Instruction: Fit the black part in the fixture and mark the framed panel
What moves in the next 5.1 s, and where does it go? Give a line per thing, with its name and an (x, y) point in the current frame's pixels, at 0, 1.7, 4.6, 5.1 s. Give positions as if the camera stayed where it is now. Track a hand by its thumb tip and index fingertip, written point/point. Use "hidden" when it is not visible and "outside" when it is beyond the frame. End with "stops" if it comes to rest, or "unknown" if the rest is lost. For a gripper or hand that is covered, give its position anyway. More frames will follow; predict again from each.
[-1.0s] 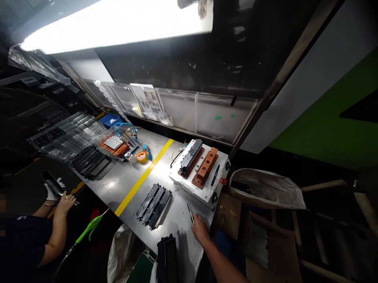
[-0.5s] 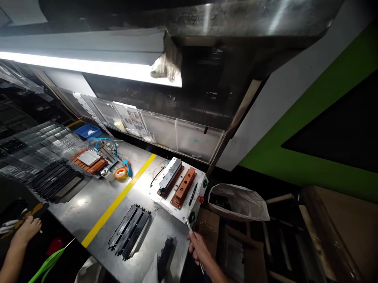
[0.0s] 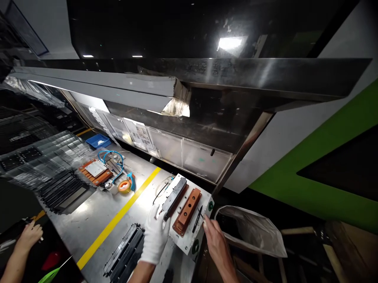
black marker pen: (197, 219) hidden (204, 223) outside
left hand: (163, 219)/(163, 207) (174, 200)/(168, 191) unknown
right hand: (205, 225)/(202, 216) (190, 199)/(182, 190) (204, 228)/(209, 217) outside

